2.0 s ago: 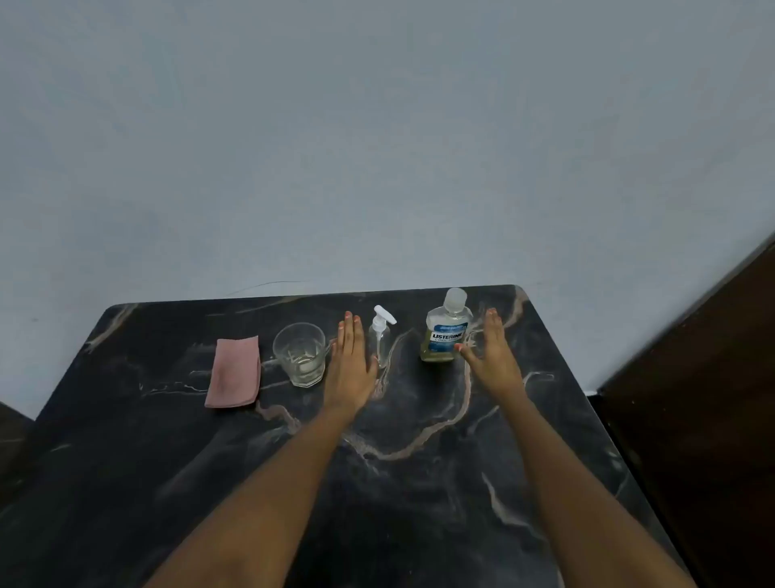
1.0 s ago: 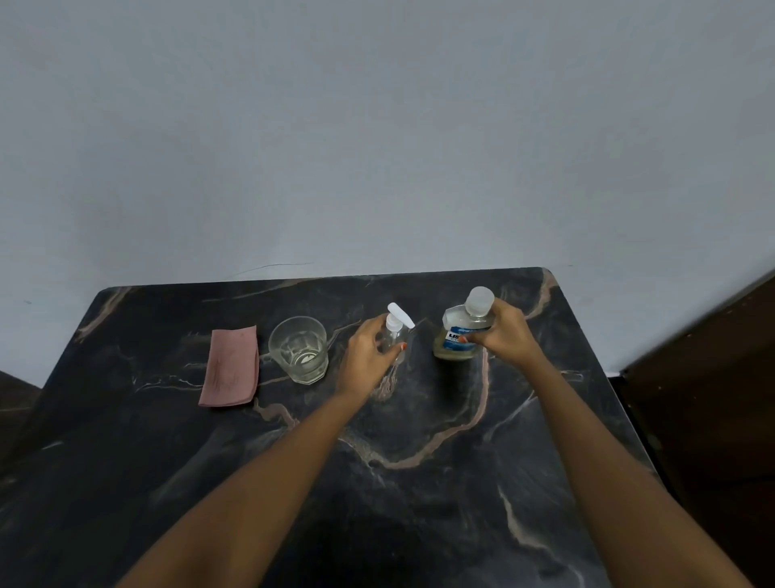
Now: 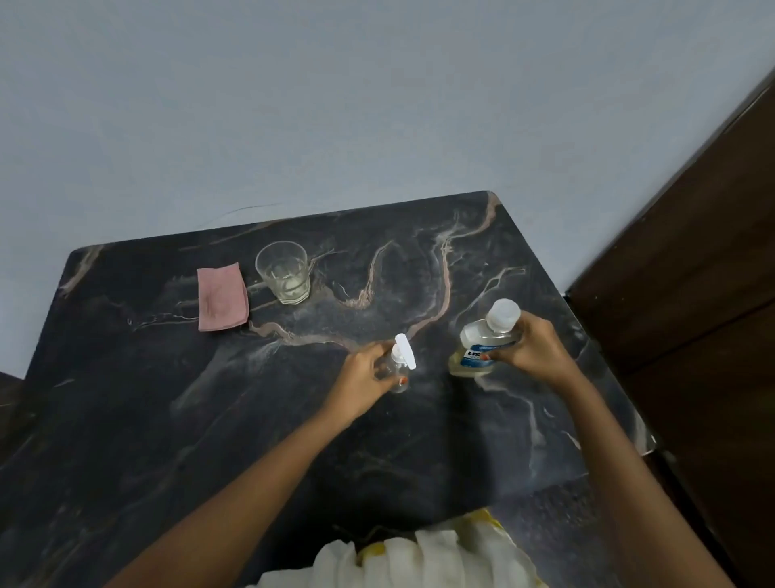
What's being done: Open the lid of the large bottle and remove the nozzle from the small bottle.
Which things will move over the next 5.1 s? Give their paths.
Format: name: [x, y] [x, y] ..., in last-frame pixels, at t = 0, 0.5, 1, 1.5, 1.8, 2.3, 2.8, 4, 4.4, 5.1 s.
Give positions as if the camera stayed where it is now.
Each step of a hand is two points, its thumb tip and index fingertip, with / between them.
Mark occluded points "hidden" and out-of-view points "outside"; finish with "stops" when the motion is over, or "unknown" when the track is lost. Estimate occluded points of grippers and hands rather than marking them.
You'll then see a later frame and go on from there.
large Listerine mouthwash bottle: [481, 347] [485, 369] [484, 369] [489, 369] [489, 369] [490, 367] stops
small clear bottle: [395, 375] [402, 393] stops
white pump nozzle with tube: [402, 352] [409, 373] stops
translucent white bottle cap: [504, 314] [507, 340] [508, 341] [511, 342] [511, 342] [510, 342] [512, 346] [515, 344] [523, 340] [563, 366]
left hand: [402, 379]/[402, 345] [408, 400]/[406, 361] [408, 401]/[404, 356] [432, 378]/[428, 297] [494, 373]/[479, 314] [492, 364]/[492, 338] [492, 366]/[487, 339] [485, 365]/[485, 340] [494, 367]/[491, 338] [498, 367]/[489, 338]
right hand: [483, 356]/[488, 322] [486, 381]/[491, 343] [488, 382]/[493, 336] [497, 362]/[500, 307] [495, 332]/[503, 307] [495, 346]/[504, 324] [503, 356]/[488, 337] [496, 351]/[491, 321] [522, 352]/[506, 330] [548, 370]/[555, 352]

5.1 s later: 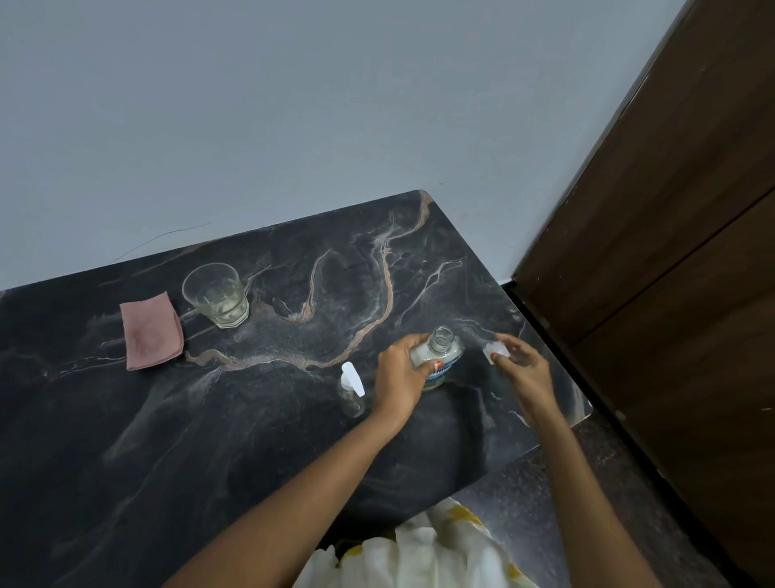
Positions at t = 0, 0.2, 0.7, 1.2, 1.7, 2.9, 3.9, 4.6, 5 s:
white pump nozzle with tube: [351, 379] [351, 379] [351, 379] [351, 379] [349, 381] [338, 379] [347, 377] [339, 376] [359, 359]
translucent white bottle cap: [495, 352] [502, 371] [500, 374] stops
left hand: [438, 361]/[428, 334] [439, 361]/[429, 335] [426, 349]/[416, 316] [323, 364]/[337, 331] [343, 400]/[349, 369] [349, 399]/[350, 373] [351, 401]/[347, 367] [348, 398]/[351, 366] [359, 402]/[355, 369]
right hand: [488, 356]/[491, 338] [495, 380]/[504, 371] [490, 383]/[511, 356] [445, 374]/[449, 349] [340, 393]/[354, 371] [343, 392]/[357, 364] [350, 396]/[358, 362] [341, 390]/[346, 361] [358, 367]/[367, 353]

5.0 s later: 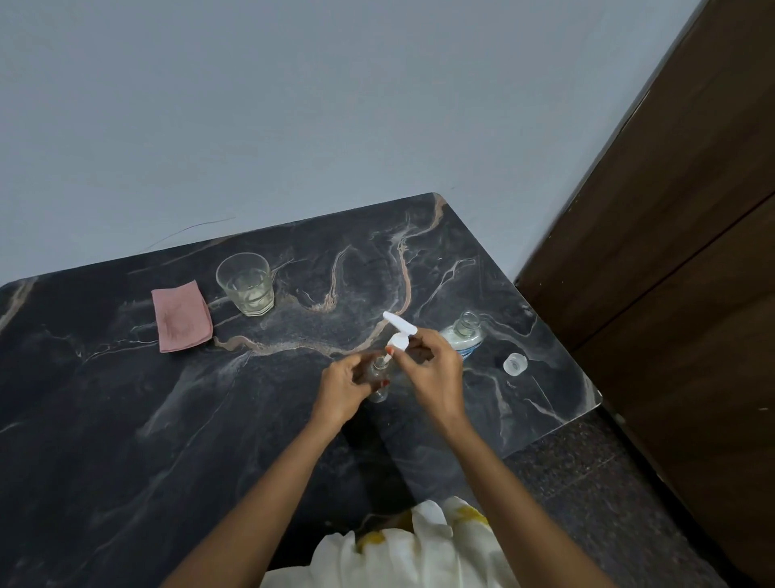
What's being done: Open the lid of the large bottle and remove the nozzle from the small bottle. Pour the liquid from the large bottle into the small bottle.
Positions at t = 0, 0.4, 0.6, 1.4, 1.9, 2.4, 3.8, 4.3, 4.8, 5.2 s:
large Listerine mouthwash bottle: [461, 339] [461, 339] [461, 339] [461, 339] [461, 339] [458, 344] [478, 241] [472, 221] stops
small clear bottle: [378, 378] [379, 380] [379, 379] [380, 378] [381, 378] [380, 375] [395, 295] [396, 281] stops
white pump nozzle with tube: [400, 333] [465, 313] [521, 316] [535, 384] stops
left hand: [387, 383]/[383, 352] [384, 385]/[379, 352] [384, 386]/[378, 353] [382, 386]/[377, 352] [385, 385]/[381, 352] [395, 391]/[388, 355] [410, 304]/[392, 265] [417, 287]/[399, 246] stops
right hand: [390, 347]/[398, 334] [451, 319]/[458, 308] [510, 316]/[524, 316] [532, 374]/[535, 385] [540, 373]/[547, 382] [460, 371]/[470, 326] [457, 273]/[474, 228] [456, 246]/[462, 206] [459, 243]/[460, 203] [463, 232]/[461, 197]

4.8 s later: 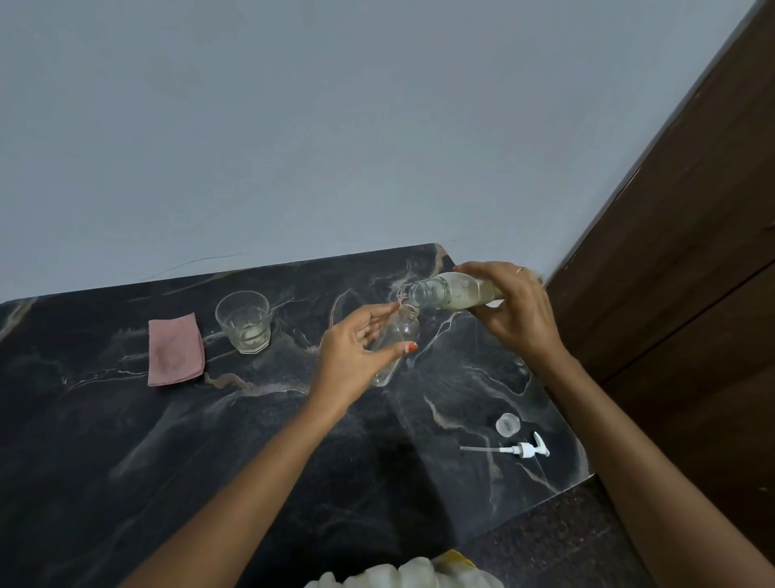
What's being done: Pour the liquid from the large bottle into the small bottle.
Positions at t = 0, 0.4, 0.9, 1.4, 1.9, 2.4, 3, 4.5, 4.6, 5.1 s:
large Listerine mouthwash bottle: [470, 291] [470, 286] [474, 282] [475, 280] [477, 280] [479, 278] [480, 277] [482, 274] stops
right hand: [458, 305]/[461, 267] [462, 295]/[462, 263] [465, 293]/[463, 259] [470, 291]/[465, 258] [471, 291]/[468, 257] [473, 288]/[471, 254] [475, 288]/[472, 251] [477, 285]/[473, 249] stops

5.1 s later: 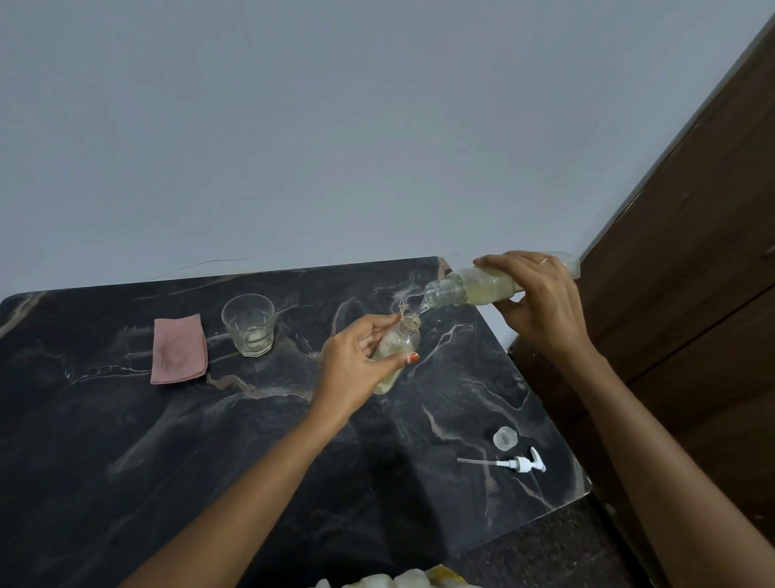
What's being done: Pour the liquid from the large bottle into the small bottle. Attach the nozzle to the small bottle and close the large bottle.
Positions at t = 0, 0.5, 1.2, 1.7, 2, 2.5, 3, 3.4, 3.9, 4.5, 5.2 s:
large Listerine mouthwash bottle: [490, 285] [490, 285] [490, 291] [477, 316] [478, 331] [467, 372] [469, 383] [470, 385] [463, 393] stops
small clear bottle: [395, 354] [396, 354] [399, 357] [404, 365] [411, 373] [389, 412] [383, 432] stops
white pump nozzle with tube: [522, 464] [522, 464] [522, 464] [522, 464] [522, 464] [522, 464] [522, 464] [522, 464] [510, 466] [516, 467] [487, 381]
left hand: [416, 360]/[402, 319] [416, 360]/[403, 319] [420, 364]/[408, 323] [425, 373]/[413, 331] [427, 382]/[417, 341] [403, 425]/[396, 388] [395, 447]/[389, 414] stops
right hand: [484, 293]/[482, 260] [484, 296]/[483, 259] [483, 299]/[480, 266] [471, 328]/[470, 291] [457, 350]/[466, 314] [441, 397]/[456, 367] [452, 417]/[463, 379] [454, 416]/[461, 380] [518, 448]/[518, 447] [525, 454]/[527, 470] [494, 376]/[504, 379]

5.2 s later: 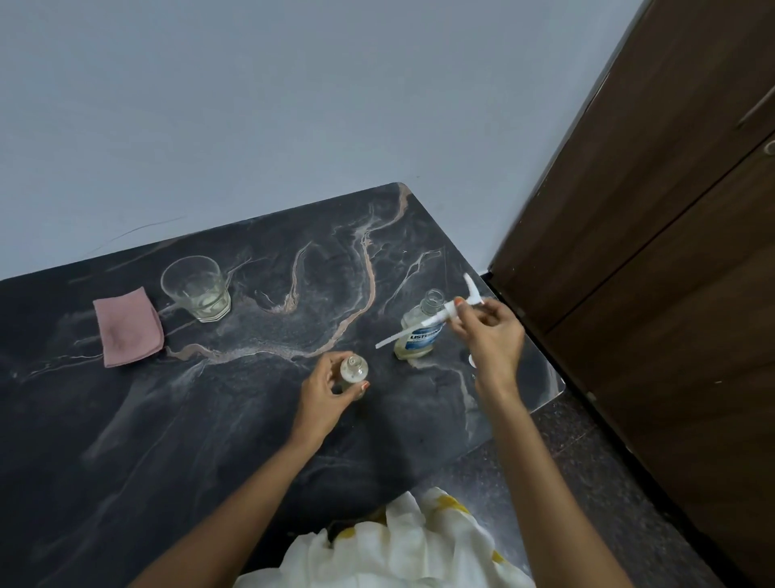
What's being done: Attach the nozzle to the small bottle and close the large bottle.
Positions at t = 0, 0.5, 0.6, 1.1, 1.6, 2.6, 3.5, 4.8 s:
white pump nozzle with tube: [454, 306] [391, 309] [373, 320] [348, 360] [350, 357] [360, 355] [353, 358] [361, 356]
right hand: [456, 300]/[467, 301] [383, 313]/[397, 293] [368, 329]/[378, 305] [349, 365]/[353, 347] [350, 370]/[345, 343] [353, 372]/[350, 353] [344, 373]/[352, 355] [356, 372]/[347, 353]

